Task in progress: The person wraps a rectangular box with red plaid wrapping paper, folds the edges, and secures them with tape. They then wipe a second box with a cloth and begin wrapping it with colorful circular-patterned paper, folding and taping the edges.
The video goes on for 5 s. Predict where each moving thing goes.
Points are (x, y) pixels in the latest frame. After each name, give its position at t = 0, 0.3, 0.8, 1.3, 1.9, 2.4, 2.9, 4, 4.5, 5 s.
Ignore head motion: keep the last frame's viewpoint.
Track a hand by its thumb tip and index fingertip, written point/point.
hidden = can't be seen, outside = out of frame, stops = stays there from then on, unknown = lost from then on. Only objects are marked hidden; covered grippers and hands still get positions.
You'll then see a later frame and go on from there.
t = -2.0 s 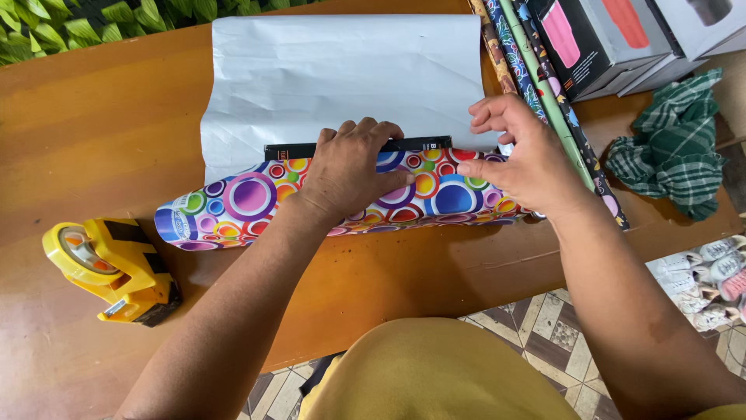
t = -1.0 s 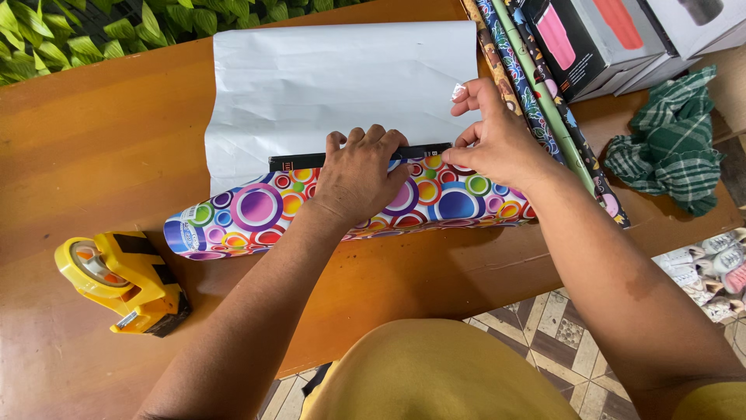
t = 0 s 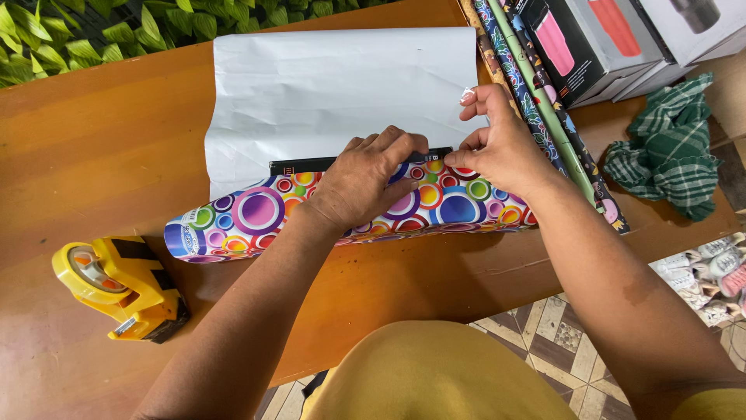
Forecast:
piece of clear tape: (467, 96) (465, 95) (441, 157) (437, 152) (436, 160) (432, 165) hidden hidden hidden hidden
left hand: (415, 188)/(418, 152) (413, 189)/(425, 179) (411, 190)/(422, 180) (411, 190)/(423, 181) (412, 190)/(422, 182) (411, 190)/(424, 181) (411, 190)/(422, 180) (412, 193)/(422, 183) (378, 190)/(389, 138) (333, 193)/(333, 159)
right hand: (449, 161)/(467, 102) (449, 161)/(470, 101) (447, 166)/(446, 166) (438, 161)/(441, 158) (431, 179)/(438, 144) (438, 183)/(440, 176) (442, 173)/(460, 135) (435, 165)/(434, 152) (430, 157)/(429, 149) (374, 189)/(369, 157)

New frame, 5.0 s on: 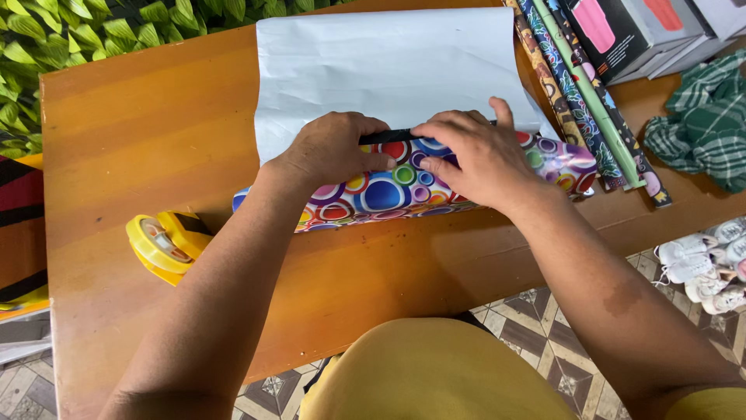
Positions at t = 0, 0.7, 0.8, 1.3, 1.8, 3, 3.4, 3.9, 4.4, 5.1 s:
colorful circle-patterned wrapping paper: (399, 128) (402, 129) (403, 125) (413, 130) (413, 139) stops
long black box: (410, 149) (419, 144) (424, 139) (438, 137) (429, 140) stops
piece of clear tape: hidden hidden hidden hidden hidden hidden (263, 276) (285, 280) (340, 289) (400, 259)
left hand: (391, 170)/(386, 138) (349, 161)/(337, 132) (347, 159)/(333, 131) (194, 236)/(184, 205) (210, 309)/(101, 226) (219, 281)/(124, 215) (219, 283)/(131, 215) (194, 310)/(175, 289) (348, 300)/(356, 286) (376, 277)/(380, 286)
right hand: (426, 166)/(421, 134) (388, 167)/(398, 154) (385, 162)/(380, 143) (360, 161)/(362, 147) (226, 265)/(238, 272) (264, 280)/(273, 287) (263, 282)/(271, 290) (313, 296)/(290, 299) (389, 298)/(352, 289) (429, 254)/(420, 231)

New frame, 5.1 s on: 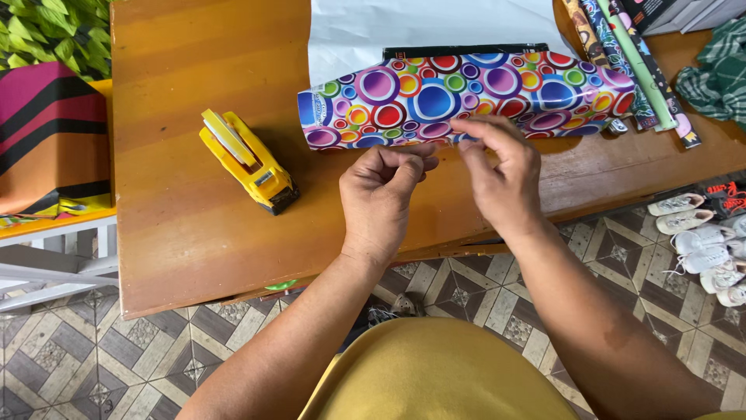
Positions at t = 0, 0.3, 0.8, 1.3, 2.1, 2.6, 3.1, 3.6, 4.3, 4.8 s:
colorful circle-patterned wrapping paper: (449, 70) (449, 70) (449, 70) (445, 58) stops
long black box: (465, 65) (465, 65) (465, 65) (474, 76) (463, 82) stops
piece of clear tape: (436, 145) (410, 133) (419, 55) (463, 28) (413, 70) (392, 75) (389, 76) (391, 78) hidden hidden
left hand: (413, 159)/(416, 167) (399, 153)/(398, 160) (374, 83)/(375, 56) (395, 63)/(388, 43) (388, 97)/(393, 78) (391, 100)/(389, 79) (391, 99)/(392, 77) (392, 100)/(390, 82) stops
right hand: (462, 141)/(455, 123) (438, 143)/(424, 136) (425, 50)/(433, 54) (469, 12)/(476, 11) (414, 70)/(417, 71) (395, 76)/(399, 74) (394, 83)/(398, 59) (399, 93)/(399, 73) (396, 84)/(400, 77) (388, 83)/(398, 75)

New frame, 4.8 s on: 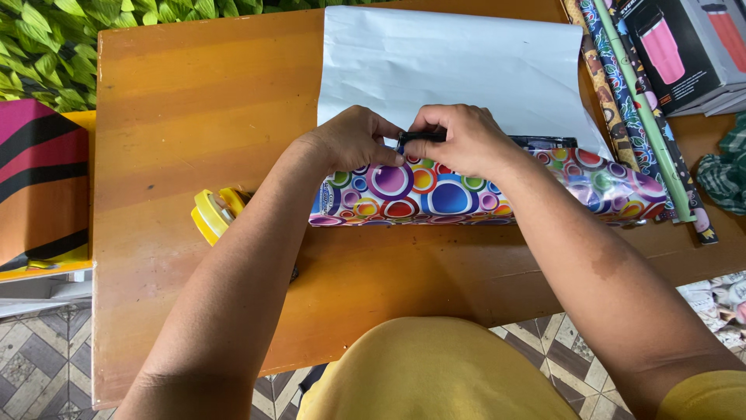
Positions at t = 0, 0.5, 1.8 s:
colorful circle-patterned wrapping paper: (466, 126) (468, 126) (492, 138)
long black box: (487, 155) (488, 152) (504, 154)
left hand: (402, 167)/(403, 144) (403, 164)/(405, 144) (431, 213)/(428, 161)
right hand: (403, 150)/(415, 139) (431, 141)/(435, 131) (454, 215)/(453, 185)

